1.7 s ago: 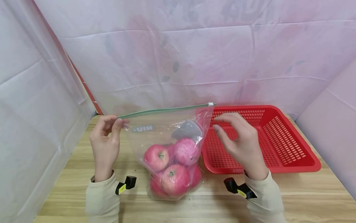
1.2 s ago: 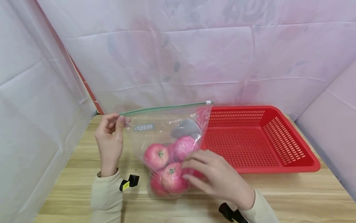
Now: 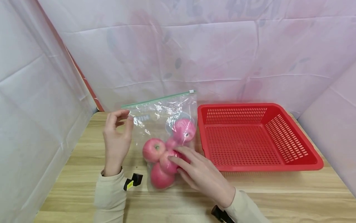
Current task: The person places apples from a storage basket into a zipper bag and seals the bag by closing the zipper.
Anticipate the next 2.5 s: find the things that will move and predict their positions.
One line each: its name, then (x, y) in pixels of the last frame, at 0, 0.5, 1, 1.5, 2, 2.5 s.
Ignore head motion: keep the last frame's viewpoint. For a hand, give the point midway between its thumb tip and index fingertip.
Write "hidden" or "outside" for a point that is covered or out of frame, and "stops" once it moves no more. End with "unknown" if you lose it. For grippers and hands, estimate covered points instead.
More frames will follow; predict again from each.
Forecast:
left hand: (133, 115) (145, 119) (173, 141) (167, 143) (171, 149) (171, 146)

